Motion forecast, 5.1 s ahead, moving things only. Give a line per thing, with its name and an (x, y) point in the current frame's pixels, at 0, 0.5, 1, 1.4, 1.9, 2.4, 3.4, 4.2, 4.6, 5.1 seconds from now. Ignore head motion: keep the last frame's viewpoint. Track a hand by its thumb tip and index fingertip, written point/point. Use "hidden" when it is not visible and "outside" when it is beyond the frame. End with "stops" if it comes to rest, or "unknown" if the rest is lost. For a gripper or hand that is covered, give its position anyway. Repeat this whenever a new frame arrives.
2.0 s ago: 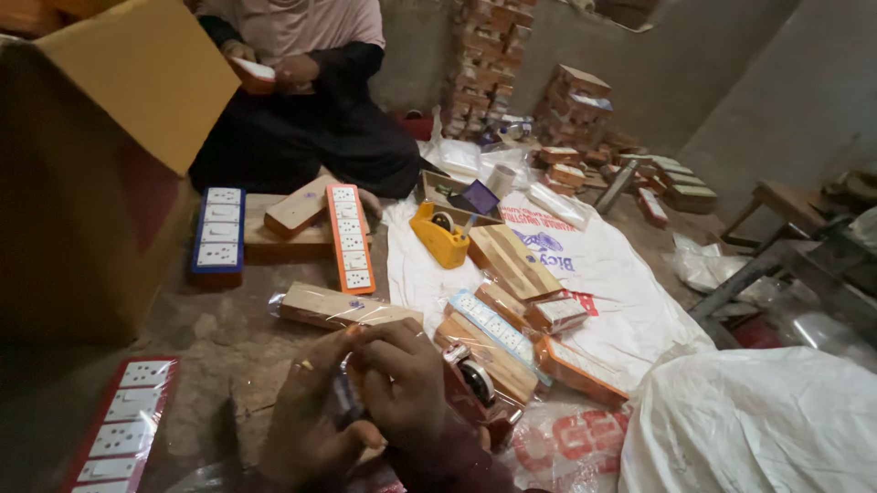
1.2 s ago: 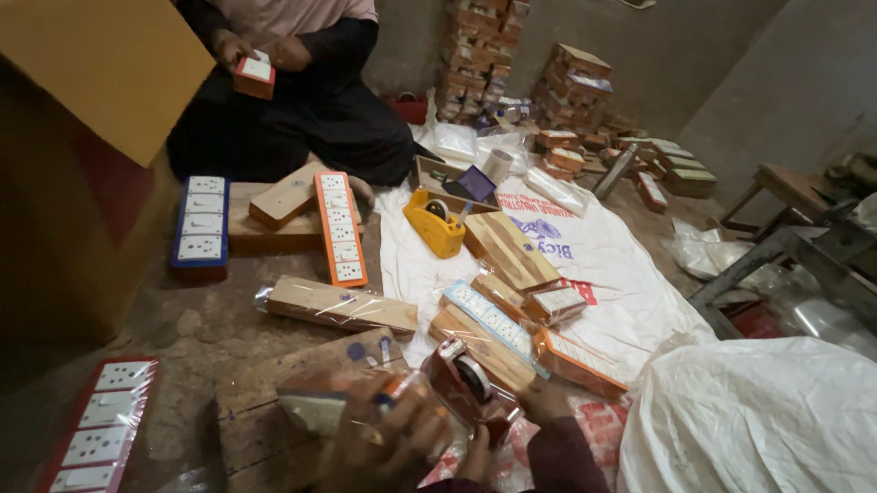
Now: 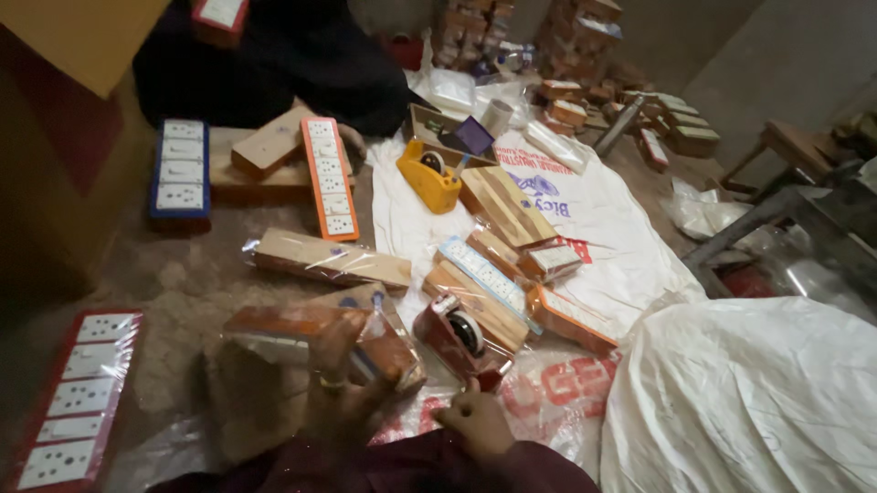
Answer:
long blue-framed wooden switchboard: (318, 342) (342, 341) (324, 364) (362, 354) (374, 347) (382, 339) (371, 340) (389, 318) (391, 319) (389, 312)
left hand: (421, 381)/(394, 365) (370, 365)/(373, 297) (347, 376)/(345, 328) (333, 409)/(318, 364) (351, 398)/(330, 364) (358, 401)/(333, 368) (357, 412)/(326, 351) (375, 374)/(366, 314) (375, 376)/(372, 321) (375, 373)/(368, 314)
right hand: (435, 401)/(456, 413) (436, 331)/(456, 302) (494, 354)/(497, 355) (521, 382)/(519, 381) (519, 399)/(519, 387) (434, 384)/(429, 378) (476, 322)/(481, 325) (508, 392)/(509, 386) (439, 384)/(445, 393) (368, 361)/(378, 369)

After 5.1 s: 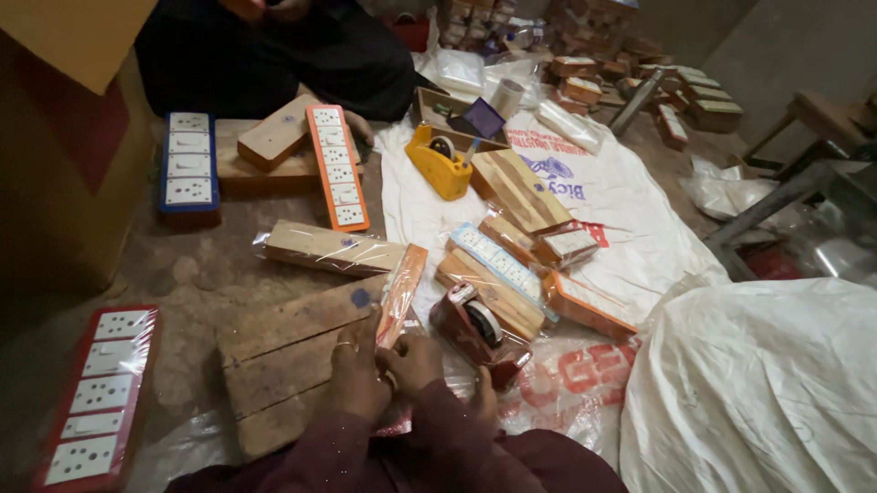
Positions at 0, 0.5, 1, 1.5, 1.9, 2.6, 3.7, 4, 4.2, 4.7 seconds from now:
long blue-framed wooden switchboard: (397, 304) (395, 314) (415, 344) (246, 331) (138, 335) stops
long wooden switchboard with orange sides in plastic sleeve: (338, 252) (338, 252) (338, 252) (338, 252) (338, 252) (330, 239) (370, 304) (395, 305) (386, 306) (383, 298)
left hand: (385, 367)/(375, 307) (381, 377)/(350, 307) (366, 346)/(343, 321) (253, 316)/(248, 310) (282, 327)/(264, 328) (316, 305)/(299, 306) (361, 325)/(344, 308) (341, 326)/(363, 327) (349, 327)/(359, 320) (351, 317)/(368, 305)
right hand: (378, 354)/(388, 362) (391, 373)/(406, 369) (412, 344)/(427, 333) (412, 333)/(406, 329) (393, 334)/(396, 333) (357, 275)/(367, 234) (382, 347)/(404, 310) (406, 335)/(376, 318) (399, 338)/(383, 317) (401, 338)/(397, 331)

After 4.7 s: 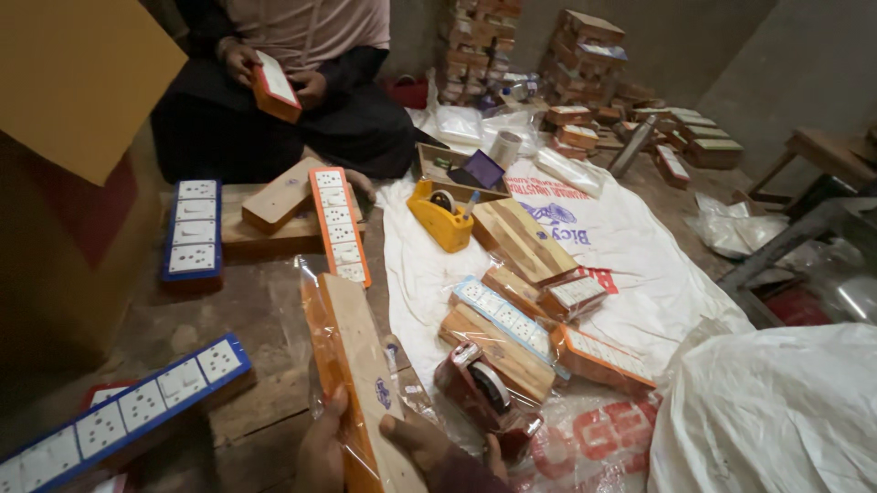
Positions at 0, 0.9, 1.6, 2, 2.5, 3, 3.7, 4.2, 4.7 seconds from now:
long wooden switchboard with orange sides in plastic sleeve: (360, 386) (360, 382) (368, 381) (350, 410) (315, 427) (343, 454) (338, 434) (353, 415) (334, 445)
left hand: (338, 395)/(357, 379) (334, 396)/(355, 382) (341, 401)/(321, 354) (297, 390)/(338, 375) (111, 392)/(150, 358) (224, 455)/(175, 421) (191, 421)/(190, 393) (208, 403)/(213, 373) (158, 451)/(162, 431)
right hand: (387, 422)/(387, 410) (393, 429)/(371, 378) (412, 426)/(377, 397) (377, 464)/(358, 406) (376, 439)/(355, 391) (370, 437)/(348, 415) (465, 395)/(454, 375) (474, 374)/(475, 365) (366, 405)/(364, 401)

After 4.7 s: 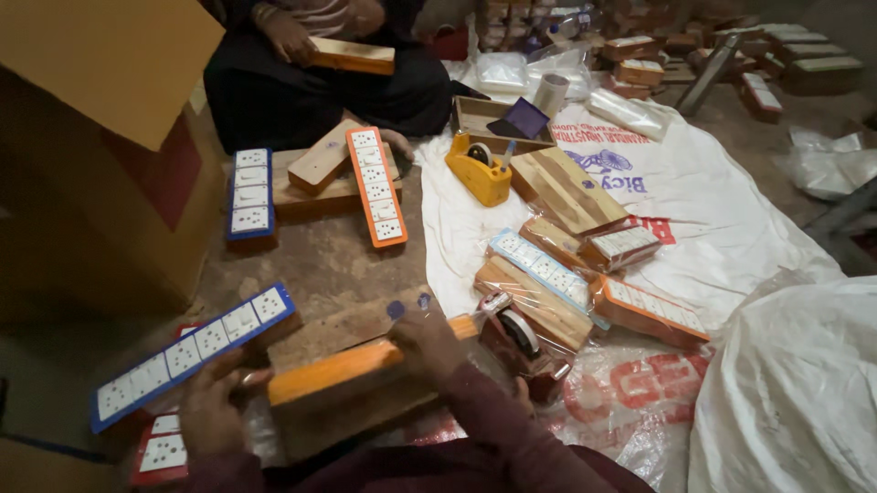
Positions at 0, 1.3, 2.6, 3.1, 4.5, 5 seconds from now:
left hand: (227, 373)/(229, 357) (371, 373)/(395, 328) (292, 389)/(318, 334) (366, 347)/(370, 307) (395, 374)/(367, 331) (386, 377)/(365, 331)
right hand: (396, 342)/(395, 338) (394, 373)/(393, 364) (412, 368)/(408, 360) (406, 373)/(401, 360) (528, 336)/(529, 340) (568, 394)/(569, 393)

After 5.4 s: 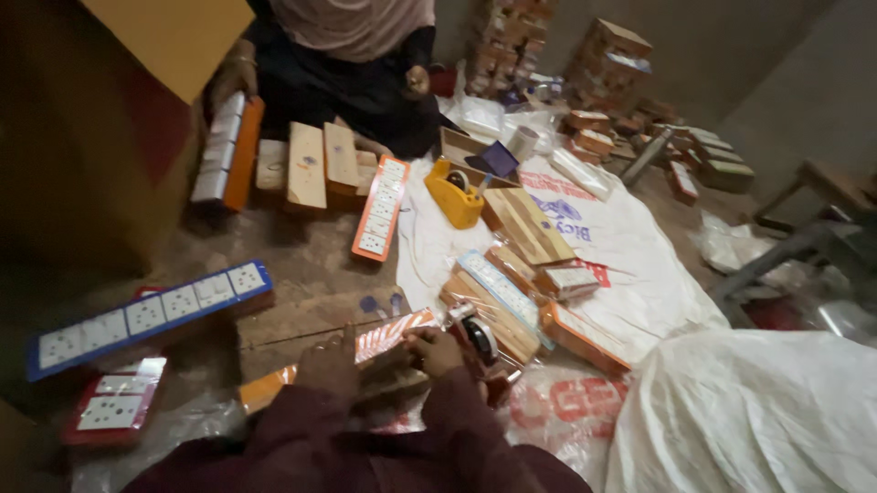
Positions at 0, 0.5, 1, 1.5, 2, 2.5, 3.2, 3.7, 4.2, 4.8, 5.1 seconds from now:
long wooden switchboard with orange sides in plastic sleeve: (348, 359) (340, 358) (348, 352) (350, 339) (357, 339) (360, 322) (364, 327) (369, 320) (372, 316) stops
left hand: (355, 368)/(345, 323) (366, 356)/(342, 321) (341, 376)/(326, 325) (297, 362)/(302, 319) (307, 367)/(313, 314) (321, 355)/(306, 309) (299, 375)/(301, 330) (322, 381)/(315, 333) (325, 379)/(325, 328) (328, 372)/(315, 328) (326, 373)/(317, 324)
right hand: (409, 340)/(407, 341) (395, 338)/(405, 359) (463, 341)/(471, 347) (500, 344)/(504, 347) (483, 379)/(485, 379) (329, 343)/(345, 359) (397, 359)/(406, 355) (499, 345)/(499, 348) (526, 368)/(534, 375) (328, 357)/(339, 368) (336, 366)/(346, 379)

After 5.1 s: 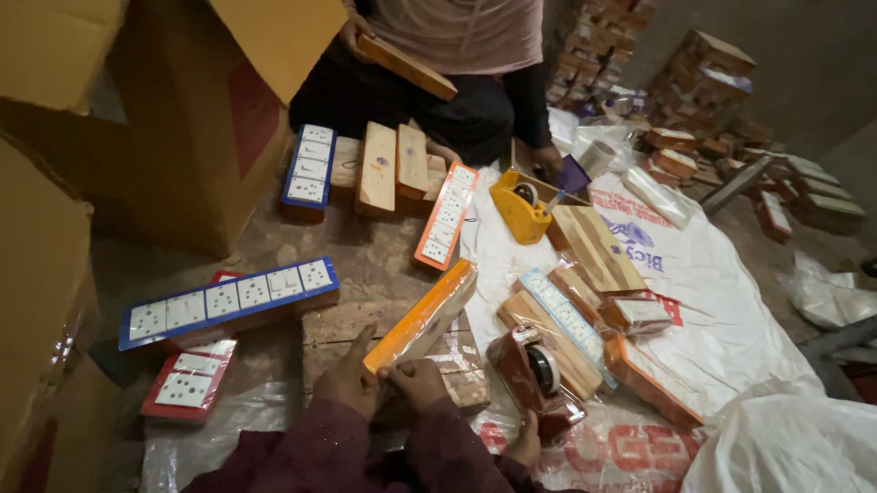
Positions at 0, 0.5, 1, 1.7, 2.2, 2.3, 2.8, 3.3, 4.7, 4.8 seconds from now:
long wooden switchboard with orange sides in plastic sleeve: (421, 320) (417, 318) (422, 331) (435, 357) (430, 352) (428, 353) (439, 359) (446, 365) stops
left hand: (375, 378)/(371, 328) (376, 383)/(371, 327) (372, 379)/(356, 289) (418, 391)/(367, 284) (406, 388)/(364, 283) (408, 380)/(373, 285) (435, 389)/(420, 324) (438, 372)/(407, 287) (467, 387)/(449, 372) (466, 389)/(449, 372)
right hand: (382, 371)/(390, 385) (411, 369)/(412, 337) (434, 350)/(437, 305) (491, 355)/(497, 339) (551, 304)/(547, 279) (547, 331)/(555, 300) (470, 378)/(478, 340) (476, 371)/(469, 301) (565, 398)/(566, 399) (552, 398)/(553, 403)

